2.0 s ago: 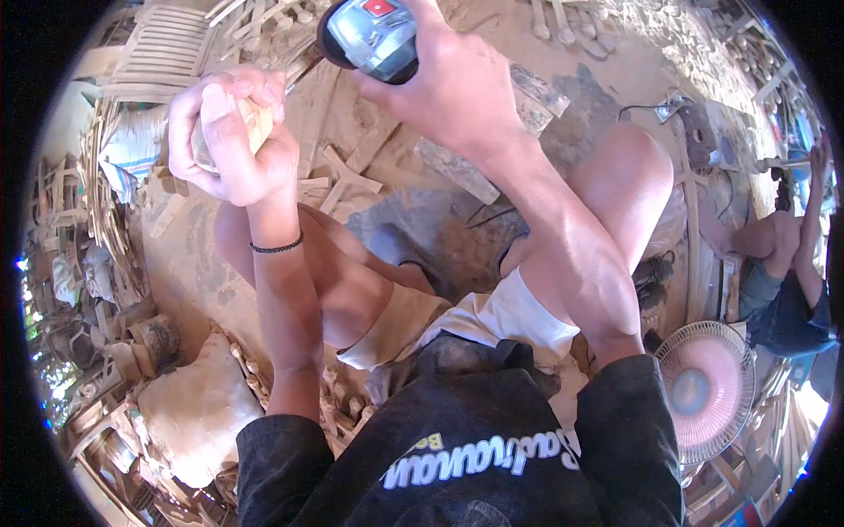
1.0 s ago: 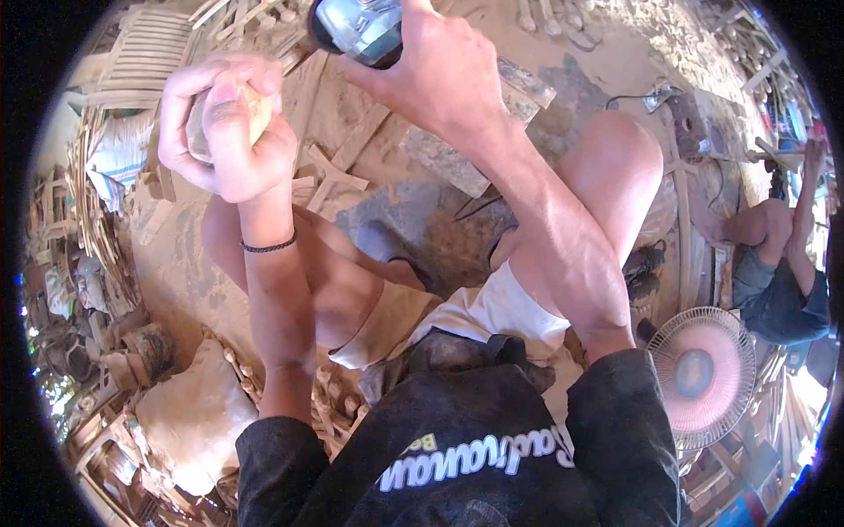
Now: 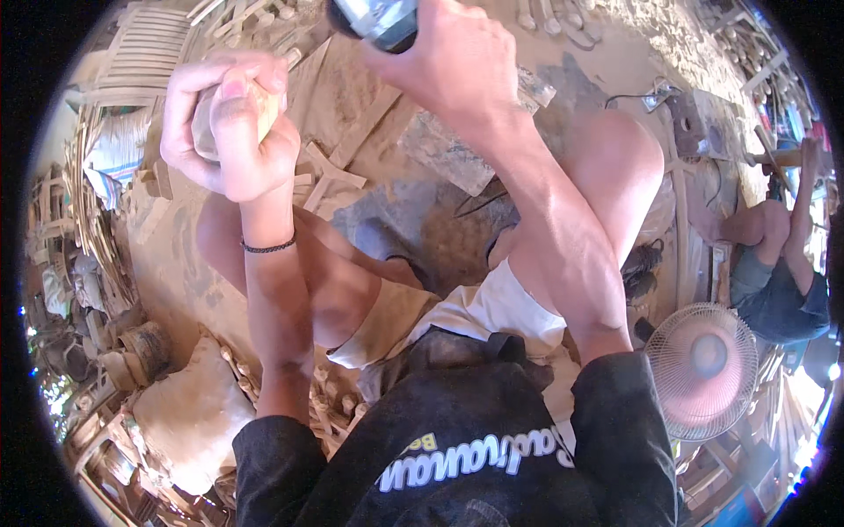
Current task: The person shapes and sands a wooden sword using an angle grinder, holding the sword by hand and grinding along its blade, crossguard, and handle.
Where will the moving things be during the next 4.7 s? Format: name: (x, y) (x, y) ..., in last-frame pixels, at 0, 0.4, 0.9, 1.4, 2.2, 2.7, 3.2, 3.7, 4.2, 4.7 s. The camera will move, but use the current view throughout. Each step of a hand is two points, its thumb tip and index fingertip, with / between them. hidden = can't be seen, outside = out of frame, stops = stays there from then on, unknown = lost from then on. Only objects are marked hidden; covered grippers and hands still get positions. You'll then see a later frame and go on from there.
angle grinder: (380, 18) (351, 31) (355, 25) (390, 15) (364, 25) (346, 32) (353, 24) (358, 22) (342, 26) (405, 6)
wooden sword with crossguard: (261, 108) (235, 108) (257, 99) (257, 93) (219, 52) (235, 41) (283, 39) (244, 47) (258, 43) (226, 41)
left hand: (226, 85)/(237, 70) (213, 74)/(225, 59) (223, 77)/(237, 62) (221, 71)/(235, 57) (131, 121)/(175, 33) (158, 88)/(191, 22) (195, 71)/(238, 10) (140, 116)/(190, 24) (168, 92)/(213, 12) (182, 80)/(161, 37)
right hand: (374, 44)/outside (363, 67)/outside (361, 57)/outside (390, 35)/outside (355, 71)/outside (354, 81)/outside (352, 57)/outside (364, 59)/outside (355, 67)/outside (397, 29)/outside

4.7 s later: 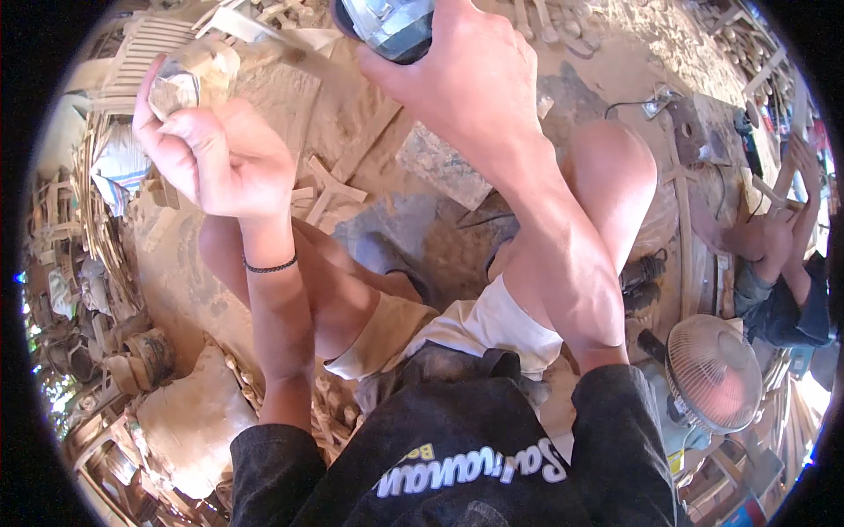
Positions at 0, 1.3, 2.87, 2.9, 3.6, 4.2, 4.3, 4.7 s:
angle grinder: (390, 24) (315, 55) (330, 42) (324, 43) (472, 56) (571, 113) (586, 112) (555, 131)
wooden sword with crossguard: (218, 66) (231, 93) (235, 118) (236, 118) (250, 128) (307, 189) (318, 197) (443, 176)
left hand: (177, 105)/(157, 61) (153, 182)/(201, 72) (159, 223)/(207, 83) (163, 224)/(209, 83) (195, 185)/(188, 195) (311, 300)/(318, 277) (335, 321)/(338, 293) (459, 277)/(458, 258)
right hand: (382, 47)/outside (330, 98)/(345, 1) (348, 85)/outside (342, 86)/outside (435, 83)/(501, 20) (540, 119)/(585, 97) (556, 114)/(599, 98) (528, 147)/(578, 120)

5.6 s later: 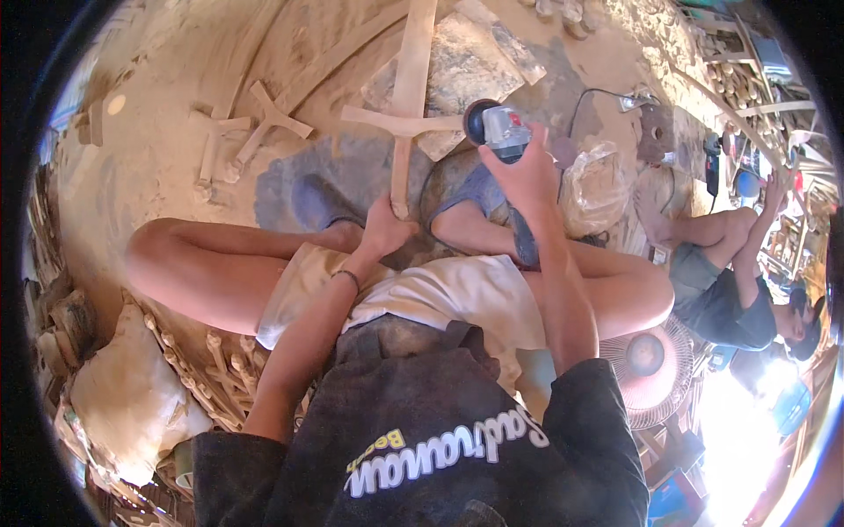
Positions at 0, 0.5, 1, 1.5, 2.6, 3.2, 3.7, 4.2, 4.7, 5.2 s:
angle grinder: (506, 134) (528, 132) (571, 128) (593, 134) (690, 61) (579, 81) (543, 97) (540, 94) (565, 74) (546, 85)
wooden sword with crossguard: (406, 121) (406, 119) (383, 135) (349, 115) (364, 8) (484, 27) (479, 39) (476, 42) (484, 35) (493, 33)
left hand: (413, 219)/(402, 202) (417, 212)/(398, 184) (378, 250)/(387, 222) (309, 92)/(295, 100) unknown
right hand: (485, 147)/(528, 123) (505, 139)/(550, 126) (546, 124)/(583, 127) (563, 122)/(596, 126) (665, 60)/(673, 65) (573, 115)/(603, 56) (542, 136)/(572, 67) (540, 131)/(565, 65) (552, 107)/(590, 37) (544, 118)/(571, 53)

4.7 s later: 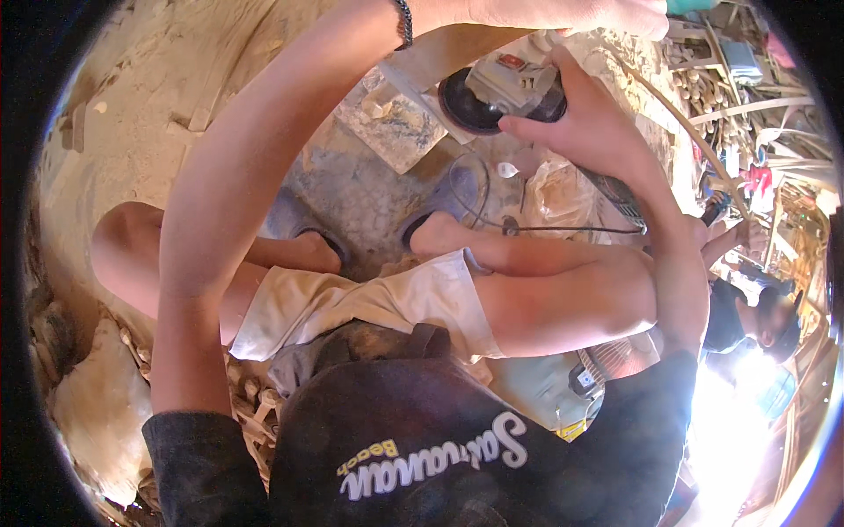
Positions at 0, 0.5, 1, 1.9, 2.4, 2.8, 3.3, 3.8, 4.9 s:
angle grinder: (517, 87) (499, 98) (508, 98) (500, 93) (552, 111) (552, 105) (574, 97) (520, 96) (515, 92)
wooden sword with crossguard: (435, 58) (444, 55) (442, 51) (438, 54) (426, 49) (416, 45) (437, 49) outside outside
left hand: (661, 24)/outside (661, 21)/(639, 5) (663, 13)/outside (660, 1)/outside unknown
right hand: (504, 119)/(542, 51) (496, 129)/(524, 67) (503, 126)/(533, 60) (495, 128)/(525, 65) (543, 140)/(574, 96) (545, 136)/(577, 98) (560, 123)/(595, 89) (521, 140)/(529, 84) (514, 140)/(549, 73)

